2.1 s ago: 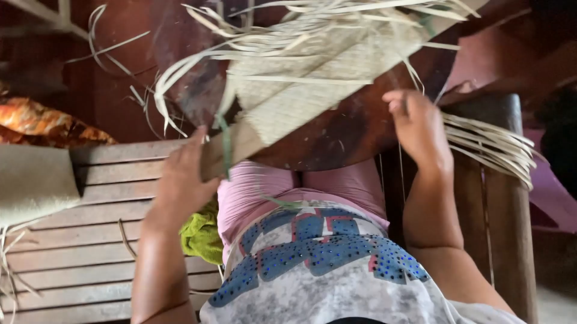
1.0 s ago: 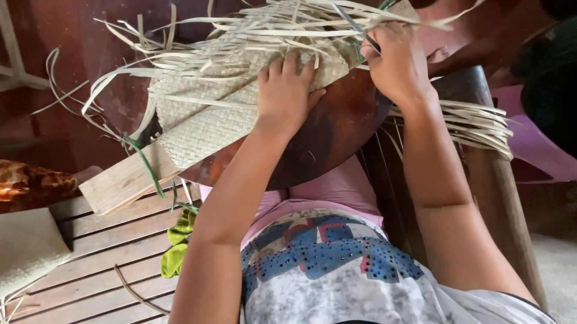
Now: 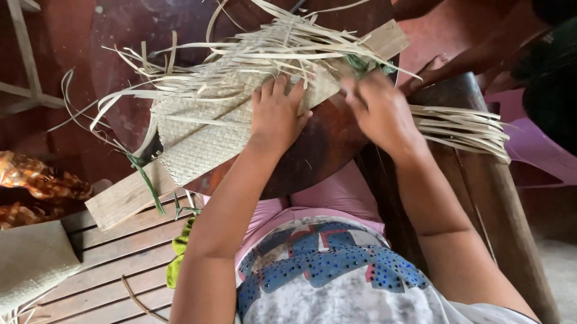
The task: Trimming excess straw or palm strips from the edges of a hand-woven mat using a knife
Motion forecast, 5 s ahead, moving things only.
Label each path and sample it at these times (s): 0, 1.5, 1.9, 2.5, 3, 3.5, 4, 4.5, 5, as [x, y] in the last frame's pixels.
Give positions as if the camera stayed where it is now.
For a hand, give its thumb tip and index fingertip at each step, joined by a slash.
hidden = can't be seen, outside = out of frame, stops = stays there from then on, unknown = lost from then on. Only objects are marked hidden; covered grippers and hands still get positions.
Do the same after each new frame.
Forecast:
woven palm mat: [234, 99] [240, 90] [239, 76] [229, 79] [228, 80] [228, 75] [234, 90] stops
pale wooden board: [252, 121] [258, 116] [253, 102] [248, 101] [244, 106] [234, 108] [250, 105] [245, 108] [239, 111]
orange-brown wooden slat: hidden [278, 129] [266, 119] [261, 118] [271, 109] [259, 107] [249, 126] [177, 162] [177, 162]
knife with purple handle: hidden [374, 111] [361, 88] [408, 104] [488, 117] [519, 213] [318, 117] [325, 46] [281, 125]
green tie strip: [147, 184] [134, 175] [132, 166] [129, 170] [123, 166] [121, 170] [129, 176] hidden hidden
green tie strip: [365, 63] [357, 92] [355, 70] [363, 87] [400, 91] [418, 237] hidden hidden hidden
left hand: [308, 115]/[301, 82] [263, 142]/[264, 94] [255, 127]/[256, 79] [243, 129]/[273, 123] [249, 118]/[270, 113] [246, 114]/[274, 70] [252, 128]/[269, 89] [195, 168]/[179, 125] [171, 161]/[175, 116]
right hand: [344, 99]/[353, 95] [358, 110]/[359, 104] [359, 96]/[360, 82] [384, 110]/[375, 104] [439, 118]/[432, 109] [507, 235]/[508, 189] [310, 118]/[309, 115] [329, 53]/[336, 45] [282, 130]/[278, 123]

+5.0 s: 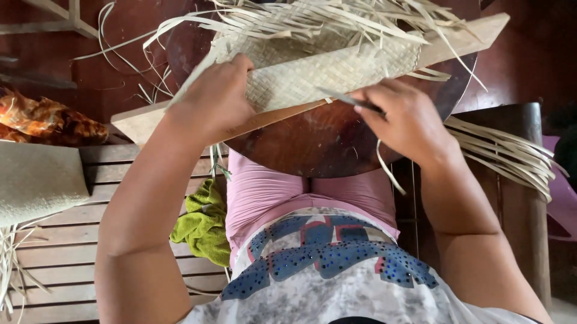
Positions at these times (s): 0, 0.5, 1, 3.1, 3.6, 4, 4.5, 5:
woven palm mat: [316, 59] [322, 43] [325, 39] outside outside [328, 11] [328, 59] [344, 49]
pale wooden board: [316, 79] [318, 63] [312, 46] [242, 17] [258, 9] [326, 53] [367, 85] [356, 76]
orange-brown wooden slat: [288, 113] [288, 113] [291, 95] [301, 68] outside outside outside outside
knife with purple handle: [359, 103] [350, 56] [359, 38] hidden outside [399, 42] [366, 101] [449, 63]
left hand: [236, 112]/[250, 68] [230, 74]/[254, 68] [294, 118]/[282, 82] [296, 92]/[286, 51] [315, 66]/[309, 26] [311, 124]/[316, 98] [295, 160]/[298, 137] [288, 138]/[282, 108]
right hand: [359, 109]/[356, 100] [348, 80]/[342, 25] [361, 58]/[367, 26] [399, 0]/[428, 1] outside [407, 22]/[395, 12] [367, 89]/[361, 82] [450, 43]/[431, 31]

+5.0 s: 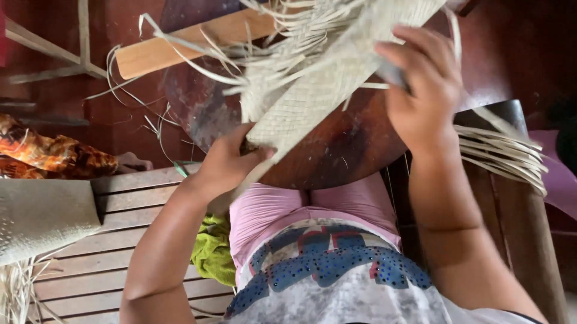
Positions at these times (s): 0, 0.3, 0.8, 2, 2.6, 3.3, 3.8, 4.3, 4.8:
woven palm mat: [311, 72] [317, 82] [302, 90] [302, 96] [310, 80] [312, 72] [305, 73] [312, 66] [318, 61]
pale wooden board: [325, 95] [312, 100] [321, 103] [319, 114] [331, 98] [341, 81] [331, 83] stops
knife with purple handle: [395, 76] [417, 109] [375, 129] hidden [310, 131] [339, 98] [298, 101] [247, 99] [302, 118]
left hand: [270, 156]/[265, 129] [274, 178]/[270, 145] [277, 175]/[266, 154] outside/[308, 232] [271, 194]/[289, 181] [249, 118]/[240, 107] [245, 125]/[247, 125] [243, 120]/[249, 126] [249, 117]/[246, 127]
right hand: [392, 60]/[374, 52] [387, 115]/[378, 106] [356, 129]/[346, 117] [412, 136]/[402, 124] [299, 139]/[292, 114] [326, 114]/[322, 94] [307, 115]/[290, 86] [259, 98]/[257, 99] [288, 120]/[293, 118]

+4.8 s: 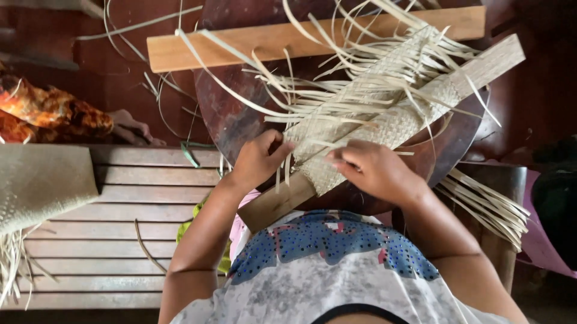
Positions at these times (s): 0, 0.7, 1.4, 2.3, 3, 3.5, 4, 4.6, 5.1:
woven palm mat: [374, 108] [359, 106] [355, 102] [357, 137] [360, 129] [359, 127] [355, 131] [353, 127] [349, 123]
pale wooden board: [383, 133] [377, 131] [371, 136] [380, 180] [389, 180] [381, 176] [375, 178] [376, 173] [380, 169]
knife with purple handle: [347, 164] [373, 142] [364, 137] [374, 209] [442, 195] [438, 183] [428, 151] [408, 169] [414, 174]
left hand: [289, 142]/[282, 148] [281, 132]/[263, 132] [286, 130]/[295, 125] [310, 143]/[319, 138] [363, 160]/[376, 142] [345, 159]/[358, 142] [326, 159]/[338, 134] [336, 146]/[346, 121] [334, 126]/[344, 102]
right hand: [333, 163]/[336, 159] [376, 155]/[369, 126] [371, 143]/[354, 119] [379, 203]/[374, 191] [382, 191]/[374, 176] [371, 187]/[372, 160] [411, 149]/[420, 134] [390, 175]/[396, 144] [407, 175]/[396, 153]

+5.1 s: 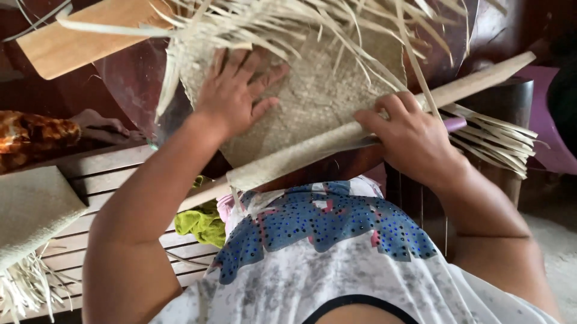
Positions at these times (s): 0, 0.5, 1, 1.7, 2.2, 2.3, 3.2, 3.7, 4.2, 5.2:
woven palm mat: [298, 90] [293, 100] [291, 84] [295, 80] [288, 69] [288, 69] [299, 79] [291, 83] [291, 78] [275, 83]
pale wooden board: [347, 135] [333, 154] [332, 149] [335, 143] [321, 140] [321, 140] [326, 158] [324, 162] [327, 159] [321, 151]
knife with purple handle: [383, 138] [436, 163] [428, 35] outside [416, 54] [413, 65] [388, 162] [420, 78] [414, 32] hidden
left hand: [279, 99]/[286, 64] [252, 78]/[256, 45] [208, 126]/[194, 121] [182, 56]/[163, 54] [181, 54]/[121, 30] [206, 65]/[141, 34] [273, 100]/[273, 55] [206, 124]/[201, 126] [207, 111]/[203, 128] [218, 130]/[184, 146]
right hand: [376, 140]/[359, 116] [370, 160]/[364, 147] [414, 53]/[421, 55] [403, 19]/[420, 18] [423, 46]/[439, 69] [379, 103]/[390, 133] [330, 168]/[323, 168] [403, 88]/[416, 93] [397, 61]/[409, 63] [417, 98]/[414, 86]

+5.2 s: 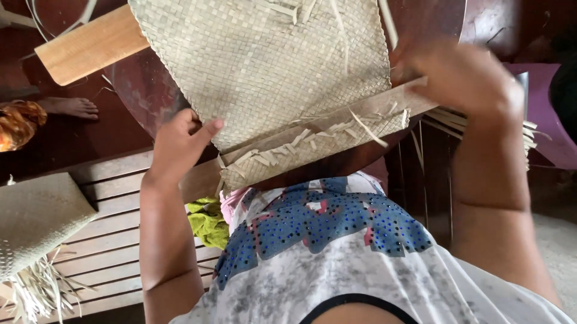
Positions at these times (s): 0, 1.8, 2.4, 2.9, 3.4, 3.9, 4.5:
woven palm mat: [275, 76] [279, 46] outside outside outside outside [260, 65]
pale wooden board: [320, 140] [294, 5] outside [537, 11] outside [100, 4] [92, 33]
left hand: [223, 121]/[192, 136] [177, 67]/[150, 49] [244, 73]/[227, 35] outside outside [203, 67]/[160, 27] [273, 133]/[284, 91]
right hand: [408, 85]/[405, 75] [551, 45]/[555, 34] [555, 32]/outside [566, 67]/[569, 58] [448, 17]/outside outside [510, 34]/[508, 38]

